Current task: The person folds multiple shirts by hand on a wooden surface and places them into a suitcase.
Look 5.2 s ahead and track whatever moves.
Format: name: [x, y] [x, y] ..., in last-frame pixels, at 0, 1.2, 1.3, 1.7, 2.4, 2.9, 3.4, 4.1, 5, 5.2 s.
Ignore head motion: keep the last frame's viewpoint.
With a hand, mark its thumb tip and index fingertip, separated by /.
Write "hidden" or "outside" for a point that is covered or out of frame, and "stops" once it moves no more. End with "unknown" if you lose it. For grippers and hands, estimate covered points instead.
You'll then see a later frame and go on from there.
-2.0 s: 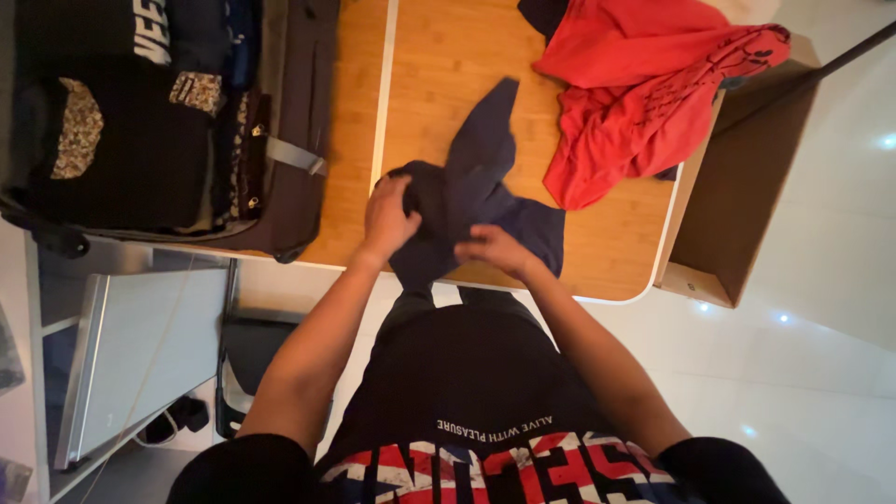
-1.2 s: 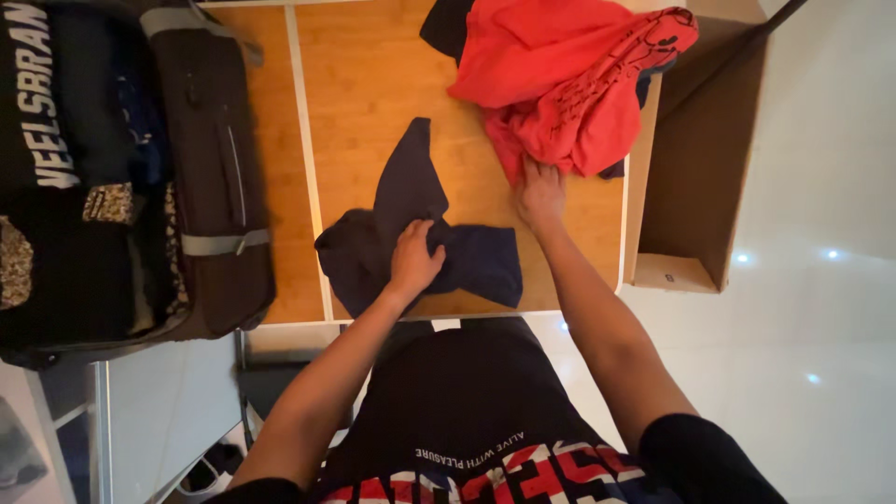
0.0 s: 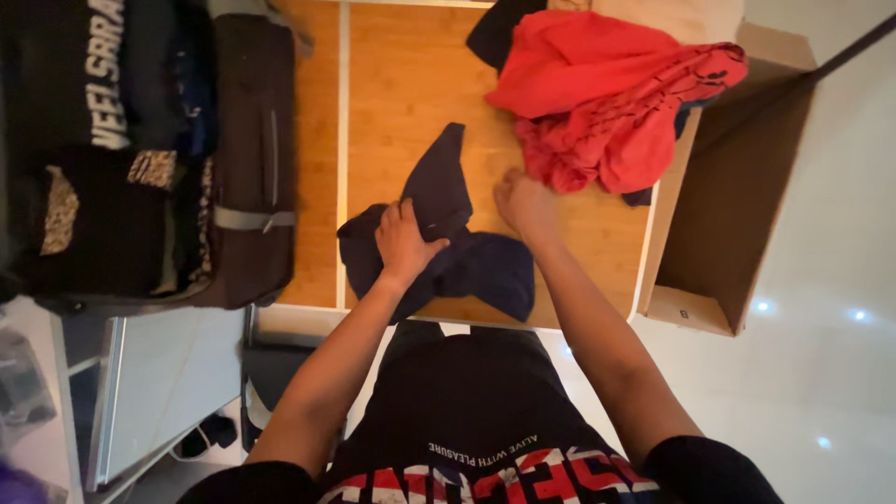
navy T-shirt with pink print: [437, 238] [414, 229] [413, 230] [425, 222] [424, 228] [428, 233] [431, 226] [443, 204] [442, 214] [436, 220]
left hand: [442, 241]/[409, 199] [350, 255]/[342, 246] [349, 252]/[333, 245] [355, 253]/[354, 256] [371, 283]/[370, 279] [359, 304]/[353, 286] [364, 269]/[353, 262] [402, 275]/[393, 255] [379, 259]/[383, 253] [353, 246]/[365, 250]
right hand: [501, 185]/[508, 184] [477, 251]/[486, 230] [473, 275]/[485, 250] [503, 257]/[506, 253] [416, 302]/[417, 289] [412, 326]/[412, 316] [493, 258]/[494, 248] [487, 256]/[498, 250] [455, 286]/[462, 256] [461, 274]/[470, 258]

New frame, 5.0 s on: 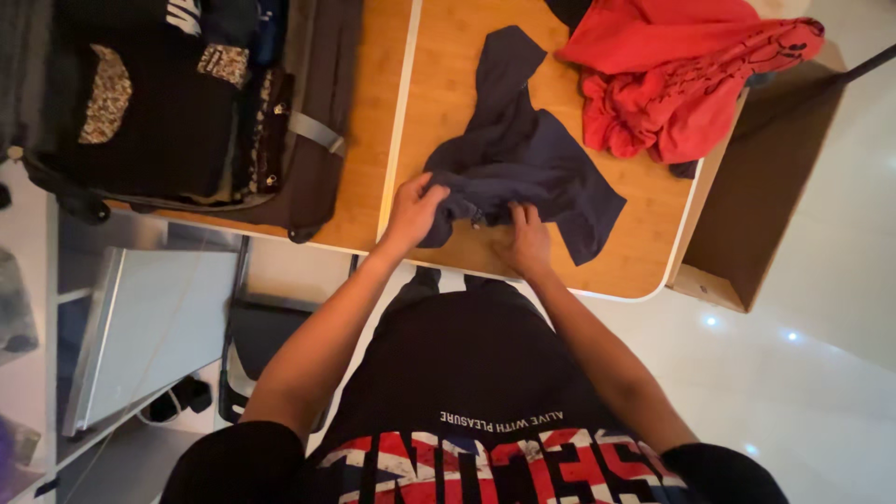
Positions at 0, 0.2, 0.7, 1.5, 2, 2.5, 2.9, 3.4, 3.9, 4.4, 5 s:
navy T-shirt with pink print: [511, 161] [504, 165] [501, 166] [445, 130] [448, 133] [480, 135] [487, 130] [471, 143] [495, 137] [519, 130] [588, 139]
left hand: [447, 191]/[448, 188] [424, 172]/[431, 182] [456, 223]/[448, 200] [398, 234]/[399, 224] [396, 225]/[393, 224] [382, 228]/[374, 222] [396, 213]/[399, 212] [366, 237]/[355, 224] [510, 204]/[500, 182] [605, 156]/[611, 119] [702, 137]/[701, 135]
right hand: [499, 241]/[513, 211] [509, 228]/[520, 214] [580, 198]/[583, 179] [545, 137]/[549, 133] [533, 156]/[533, 154] [573, 149]/[595, 138] [491, 210]/[491, 219] [473, 257]/[475, 272] [569, 225]/[560, 223] [604, 181]/[614, 167] [644, 212]/[648, 204]

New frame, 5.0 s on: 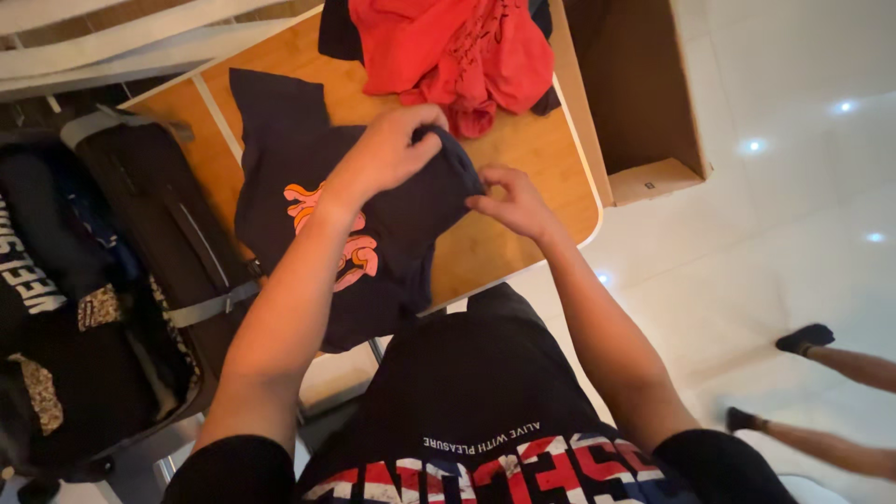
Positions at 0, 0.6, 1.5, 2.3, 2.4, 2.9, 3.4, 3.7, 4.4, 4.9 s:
navy T-shirt with pink print: [357, 203] [363, 212] [358, 220] [407, 211] [388, 207] [372, 211] [357, 210] [334, 202] [339, 204] [360, 194]
left hand: [436, 141]/[439, 135] [442, 194]/[428, 157] [469, 195]/[473, 191] [500, 78]/[490, 60] [468, 113]/[460, 94] [314, 283]/[300, 273] [322, 267]/[290, 256] [289, 254]/[253, 245] [376, 268]/[345, 247] [377, 276]/[362, 249]
right hand: [473, 206]/[474, 194] [468, 179]/[467, 178] [460, 232]/[467, 183] [571, 206]/[585, 197] [564, 210]/[583, 194] [407, 230]/[399, 209] [328, 240]/[311, 211] [297, 223]/[274, 192] [410, 238]/[411, 212] [457, 187]/[461, 150]

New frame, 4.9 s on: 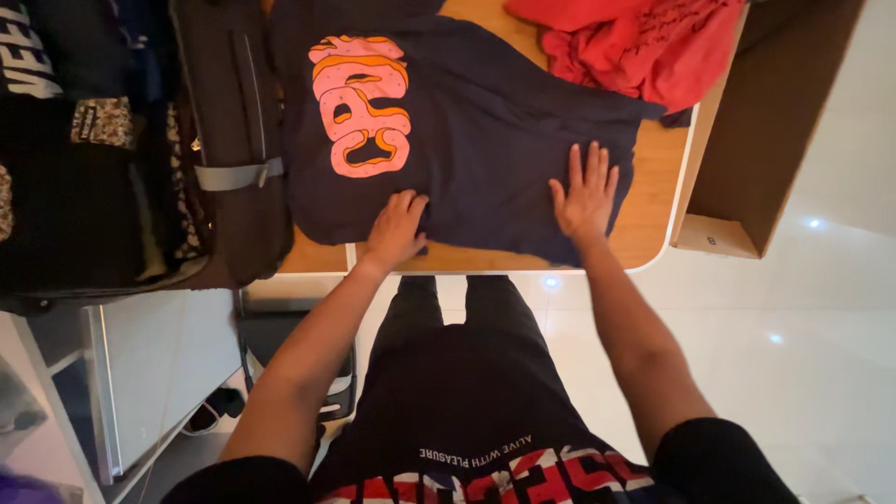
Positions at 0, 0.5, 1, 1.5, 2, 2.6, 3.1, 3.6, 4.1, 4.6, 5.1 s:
navy T-shirt with pink print: [448, 140] [460, 140] [448, 146] [435, 155] [445, 153] [440, 156] [432, 126] [442, 131] [450, 157] [476, 152] [483, 148]
left hand: [424, 235]/[423, 200] [452, 253]/[461, 232] [464, 267]/[468, 264] [362, 250]/[342, 250] [322, 240]/[320, 241] [324, 255]/[328, 252] [302, 180]/[298, 170] [314, 184]/[316, 193] [348, 251]/[333, 246] [484, 238]/[490, 216] [473, 225]/[463, 215]
right hand: [551, 182]/[577, 146] [601, 230]/[617, 212] [648, 246]/[651, 247] [514, 244]/[524, 241] [404, 275]/[411, 269] [412, 269]/[420, 272] [436, 184]/[429, 172] [504, 247]/[505, 240] [546, 267]/[554, 257] [652, 257]/[671, 255] [690, 208]/[687, 205]

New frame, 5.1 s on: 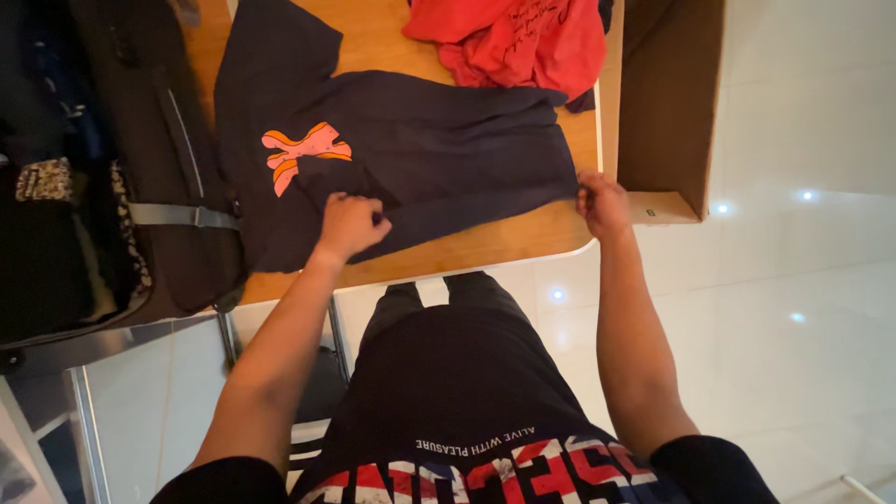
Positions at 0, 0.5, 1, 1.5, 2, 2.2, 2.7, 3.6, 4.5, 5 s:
navy T-shirt with pink print: [385, 154] [385, 148] [399, 153] [407, 166] [367, 176] [364, 183] [357, 179] [360, 189] [352, 201] [364, 177]
left hand: [388, 225]/[378, 218] [387, 219]/[382, 228] [345, 233]/[359, 247] [301, 252]/[318, 258] [276, 263]/[251, 259] [285, 250]/[269, 246] [288, 254]/[268, 249] [285, 287]/[271, 278] [278, 298]/[266, 297] [284, 255]/[318, 249]
right hand: [587, 176]/[585, 174] [565, 172]/[570, 182] [595, 200]/[595, 204] [565, 205]/[588, 196] [375, 199]/[382, 186] [351, 200]/[356, 193] [349, 183]/[355, 171] [334, 166]/[328, 140] [275, 182]/[278, 176] [334, 228]/[335, 227]

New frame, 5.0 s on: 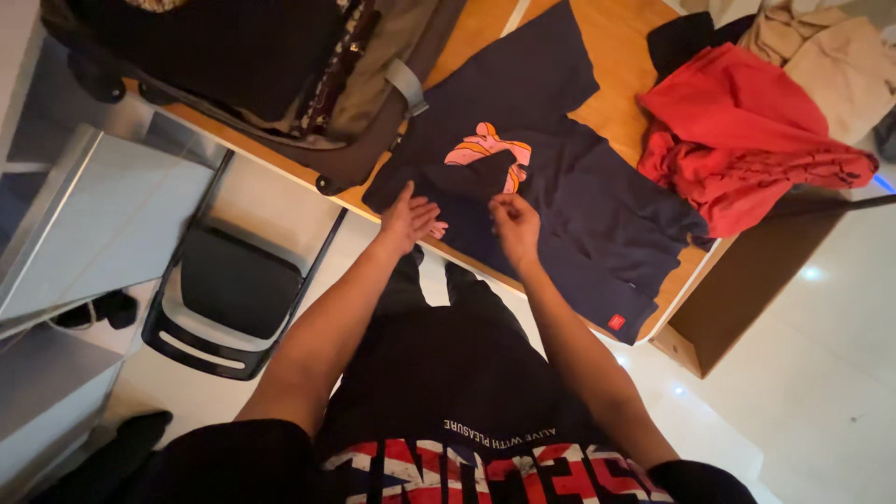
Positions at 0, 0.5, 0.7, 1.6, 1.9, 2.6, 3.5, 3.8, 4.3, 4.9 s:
navy T-shirt with pink print: [539, 182] [535, 177] [536, 177] [541, 192] [556, 198] [561, 210] [568, 200] [575, 204] [580, 209] [561, 220]
left hand: [409, 183]/[427, 199] [428, 203]/[431, 205] [435, 196]/[433, 205] [418, 184]/[425, 166] [475, 182]/[483, 161] [573, 159]/[595, 141] [599, 227]/[610, 216] [572, 219]/[588, 205] [595, 177]/[623, 152] [553, 169]/[562, 163]
right hand: [494, 202]/[494, 201] [494, 195]/[493, 203] [494, 181]/[493, 192] [491, 213]/[489, 222] [554, 241]/[550, 242] [705, 245]/[715, 238] [642, 291]/[653, 294] [681, 288]/[693, 294] [727, 237]/[747, 223] [682, 310]/[689, 307]

